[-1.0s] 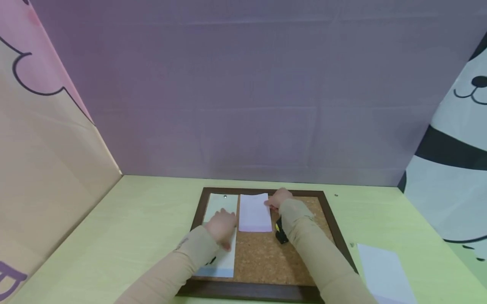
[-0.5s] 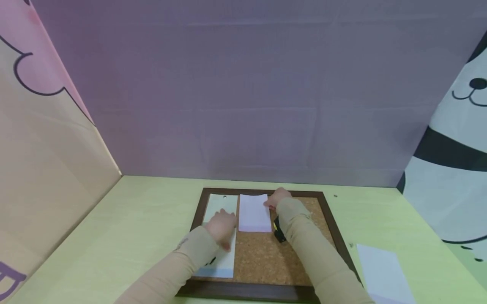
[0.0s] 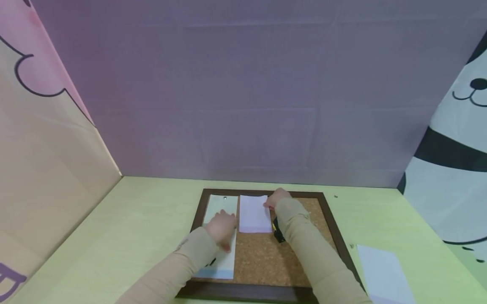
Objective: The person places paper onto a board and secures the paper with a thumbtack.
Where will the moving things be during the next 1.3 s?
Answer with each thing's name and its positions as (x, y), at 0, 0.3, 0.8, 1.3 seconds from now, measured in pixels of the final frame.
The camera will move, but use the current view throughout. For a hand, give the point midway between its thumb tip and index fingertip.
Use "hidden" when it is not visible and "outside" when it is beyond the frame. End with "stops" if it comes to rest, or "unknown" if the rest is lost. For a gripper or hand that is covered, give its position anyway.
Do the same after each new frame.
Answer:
left hand: (233, 235) (233, 235) (233, 234) (246, 233)

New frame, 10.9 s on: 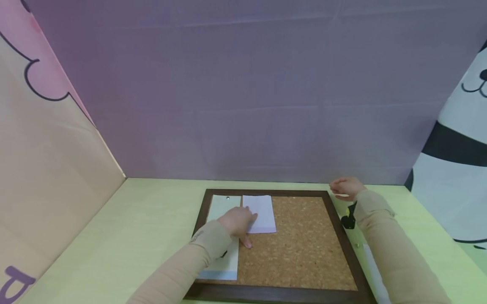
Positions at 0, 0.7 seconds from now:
right hand: (329, 187) (314, 185)

